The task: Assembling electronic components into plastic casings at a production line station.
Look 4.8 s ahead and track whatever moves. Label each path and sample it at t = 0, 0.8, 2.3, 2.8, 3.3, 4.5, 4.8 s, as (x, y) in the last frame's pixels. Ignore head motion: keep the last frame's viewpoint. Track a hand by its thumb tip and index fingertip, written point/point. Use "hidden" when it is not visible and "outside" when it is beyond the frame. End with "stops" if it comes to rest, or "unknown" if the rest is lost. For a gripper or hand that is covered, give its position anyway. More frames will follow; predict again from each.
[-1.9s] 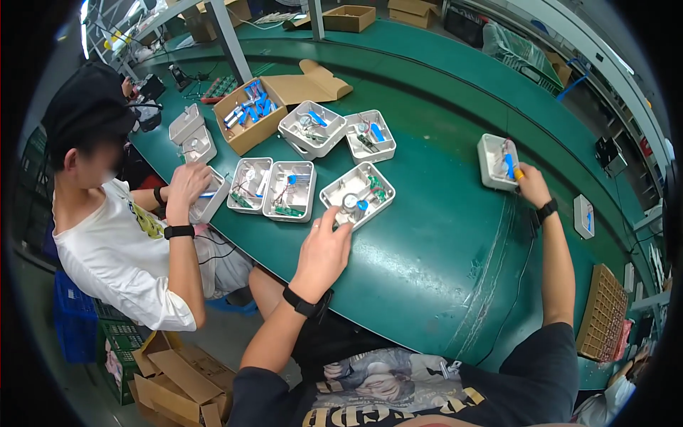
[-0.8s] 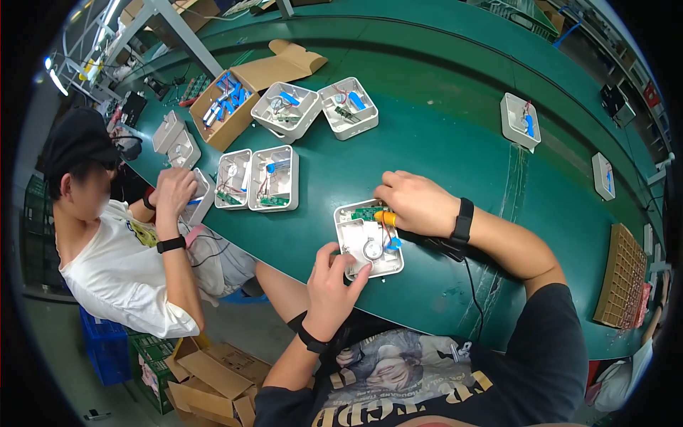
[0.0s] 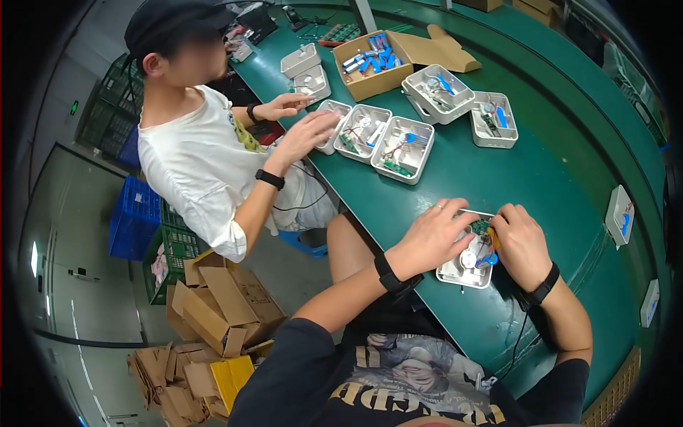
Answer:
white plastic casing with components: (467, 251) (458, 251) (451, 258) (451, 274) stops
green circuit board: (479, 227) (461, 225) (447, 239) (455, 227) (450, 250) (443, 245) (446, 244)
blue cylindrical battery: (488, 259) (474, 262) hidden (492, 225) (480, 232) (476, 227) (476, 227)
left hand: (468, 237)/(475, 218) (453, 228)/(447, 219) (444, 246)/(444, 227) (436, 256)/(440, 229) (443, 261)/(446, 235) (435, 254)/(437, 247) (436, 254)/(440, 246)
right hand: (497, 236)/(496, 227) (476, 280)/(480, 258) (476, 250)/(470, 241) (478, 239)/(476, 228) (474, 254)/(472, 246) (468, 258)/(465, 252) (471, 260)/(465, 249)

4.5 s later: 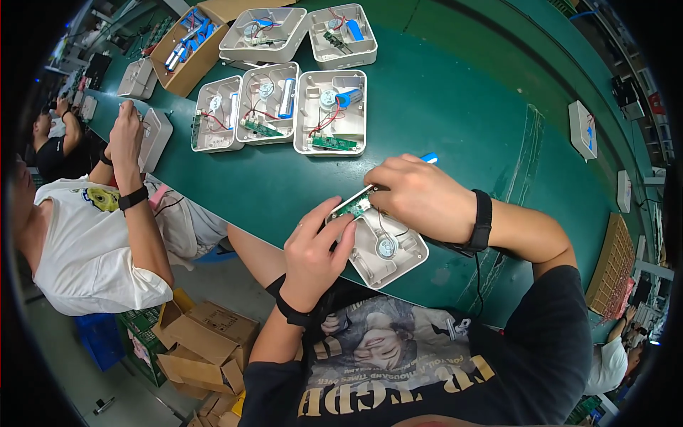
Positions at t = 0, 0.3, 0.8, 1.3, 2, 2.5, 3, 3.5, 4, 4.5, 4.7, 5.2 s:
white plastic casing with components: (378, 238) (381, 240) (375, 240) (371, 257) (325, 275) (325, 289) (308, 311) (318, 305) (337, 288) (343, 291) (333, 277) (324, 305)
green circuit board: (353, 208) (356, 206) (339, 201) (339, 195) (354, 198) (340, 208) (343, 196) (355, 208) (351, 225) (342, 230) (343, 214) (345, 213)
blue cylindrical battery: (428, 159) (428, 159) (428, 159) (428, 159) (428, 159) (428, 159) (428, 159) (428, 159) (428, 159) (395, 196) (414, 214) (370, 240)
left hand: (348, 225)/(347, 216) (349, 224)/(349, 214) (333, 225)/(331, 217) (331, 220)/(331, 213) (344, 218)/(343, 214) (333, 230)/(332, 225) (337, 221)/(334, 216) (346, 224)/(345, 217) (344, 239)/(341, 233) (337, 245)/(334, 241) (338, 233)/(333, 230) (339, 230)/(334, 227)
right hand: (389, 211)/(382, 205) (394, 212)/(381, 202) (414, 228)/(394, 210) (395, 238)/(380, 225) (408, 232)/(404, 221) (411, 243)/(408, 228) (414, 231)/(403, 217) (414, 237)/(402, 231) (417, 209)/(398, 199) (407, 202)/(380, 188) (409, 225)/(393, 197) (379, 233)/(369, 215)

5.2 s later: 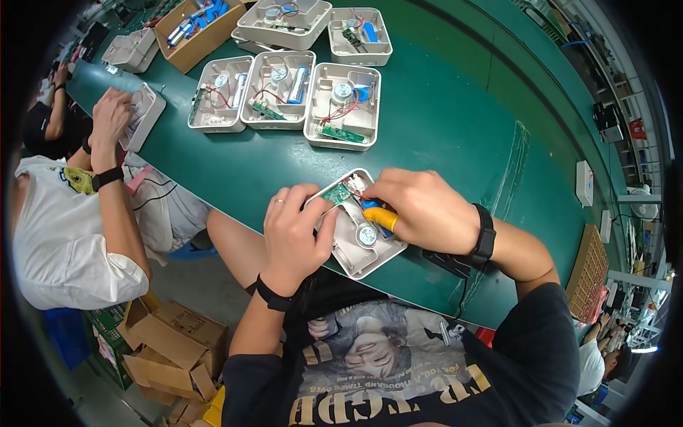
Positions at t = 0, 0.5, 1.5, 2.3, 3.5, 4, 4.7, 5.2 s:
white plastic casing with components: (359, 224) (339, 222) (525, 94) (561, 112) stops
white plastic casing with components: (343, 106) (343, 106) (343, 106) (359, 160) (360, 190) (357, 175) (352, 171) (364, 187)
blue cylindrical battery: (372, 209) (363, 213) (534, 106) (569, 112) stops
green circuit board: (343, 135) (343, 135) (343, 135) (345, 184) (343, 205) (336, 200) (326, 168) (340, 165)
blue cylindrical battery: (362, 94) (362, 94) (362, 94) (373, 170) (374, 198) (362, 177) (387, 121) hidden
left hand: (330, 211)/(325, 208) (333, 208)/(327, 207) (410, 271)/(440, 257) (340, 213)/(340, 198) (335, 204)/(341, 193) (331, 185)/(328, 175) (317, 181)/(315, 182) (324, 171)/(325, 178)
right hand: (375, 213)/(366, 194) (377, 201)/(363, 180) (533, 108)/(530, 102) (383, 174)/(375, 152) (369, 188)/(359, 175) (367, 188)/(345, 164) (392, 128)/(370, 123) (377, 160)/(359, 152)

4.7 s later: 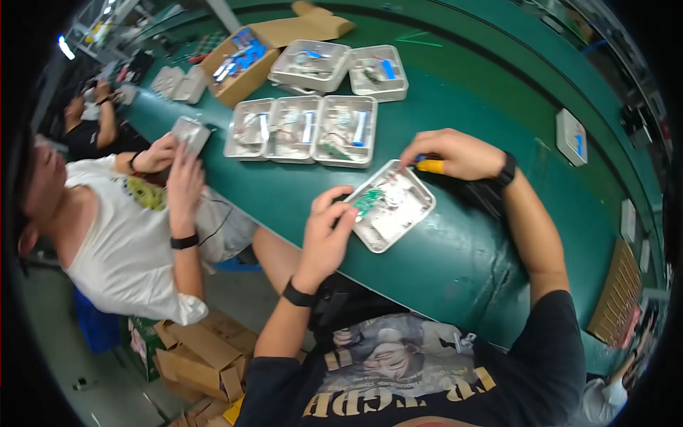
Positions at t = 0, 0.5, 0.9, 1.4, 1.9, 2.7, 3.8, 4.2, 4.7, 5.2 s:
white plastic casing with components: (388, 206) (402, 218) (389, 215) (383, 238) (397, 247) (398, 237) (386, 236) (380, 237) (383, 245) (388, 245)
green circuit board: (366, 203) (383, 200) (375, 187) (370, 213) (379, 221) (373, 218) (363, 214) (360, 216) (367, 221) (365, 226)
blue cylindrical battery: (420, 159) hidden hidden hidden (388, 174) (388, 174) (388, 174) (388, 174) (383, 180) (416, 178)
left hand: (358, 213)/(357, 213) (364, 205)/(366, 209) (371, 231)/(351, 200) (369, 219)/(362, 191) (375, 223)/(374, 213) (368, 223)/(365, 220) (358, 216)/(355, 215) (357, 216)/(356, 212) (363, 220)/(361, 216) (369, 218)/(365, 219)
right hand: (424, 167)/(404, 162) (410, 197)/(394, 191) (407, 192)/(400, 185) (406, 203)/(401, 196) (404, 207)/(397, 203) (411, 206)/(404, 195) (414, 227)/(402, 222) (422, 220)/(412, 219) (408, 180)/(392, 172) (421, 185)/(406, 167)

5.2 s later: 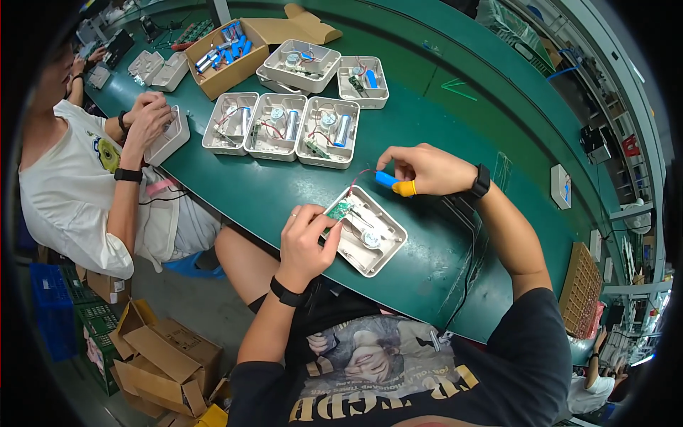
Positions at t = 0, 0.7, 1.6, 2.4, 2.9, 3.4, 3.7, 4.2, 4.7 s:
white plastic casing with components: (364, 232) (354, 230) (407, 204) (507, 132) (527, 122) stops
white plastic casing with components: (328, 132) (328, 132) (328, 132) (345, 187) (338, 197) (336, 202) (341, 201) (348, 206) (355, 210)
green circuit board: (338, 211) (338, 210) (371, 192) hidden hidden hidden hidden hidden hidden
blue cylindrical battery: (388, 181) (366, 212) (416, 200) (515, 138) (534, 126) stops
green circuit board: (317, 149) (317, 149) (317, 149) (320, 197) (311, 190) (315, 198) (317, 197) (323, 195) (329, 197)
blue cylindrical battery: (343, 130) (343, 130) (343, 130) (358, 199) (342, 213) (339, 223) (339, 221) (334, 229) (339, 232)
left hand: (336, 226)/(331, 226) (337, 225)/(332, 225) (352, 206)/(348, 193) (327, 231)/(323, 218) (309, 207)/(302, 194) (312, 212)/(306, 200) (315, 207)/(308, 195) (321, 203)/(314, 196) (327, 204)/(321, 198)
right hand: (393, 190)/(378, 172) (377, 217)/(365, 201) (416, 209)/(404, 192) (521, 142)/(520, 139) (369, 223)/(363, 213) (343, 233)/(342, 211) (351, 229)/(354, 206) (344, 231)/(344, 217) (344, 238)/(348, 221)

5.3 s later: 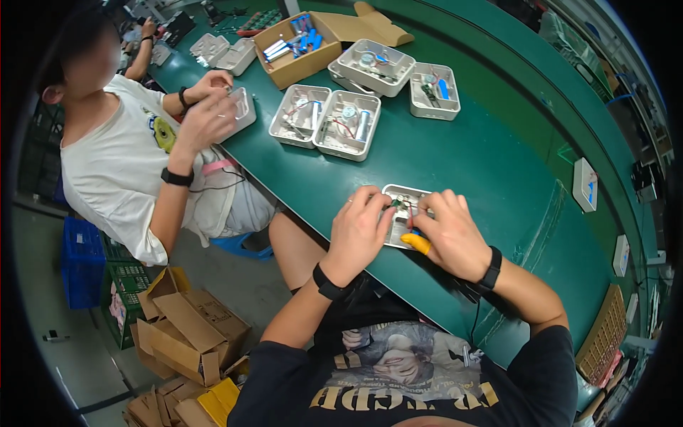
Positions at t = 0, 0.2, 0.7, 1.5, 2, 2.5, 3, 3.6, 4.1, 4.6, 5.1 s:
white plastic casing with components: (413, 219) (411, 219) (411, 221) (411, 234) (401, 220) (409, 235) stops
green circuit board: (396, 204) (393, 204) (391, 205) (405, 209) (400, 186) (396, 202) (396, 208) stops
blue cylindrical battery: (415, 232) (431, 233) (439, 207) (450, 168) stops
left hand: (389, 210)/(384, 200) (391, 211)/(386, 202) (386, 205)/(382, 200) (394, 212)/(391, 193) (379, 223)/(373, 191) (390, 226)/(385, 193) (387, 225)/(384, 207) (386, 226)/(387, 218) (386, 224)/(388, 217) (388, 227)/(392, 219) (387, 225)/(386, 206)
right hand: (412, 237)/(415, 227) (421, 212)/(423, 207) (433, 187)/(422, 181) (422, 220)/(413, 209) (424, 205)/(422, 193) (421, 210)/(419, 199) (420, 216)/(417, 207) (418, 218)/(416, 213) (422, 218)/(420, 212) (422, 217)/(423, 213) (424, 211)/(423, 207)

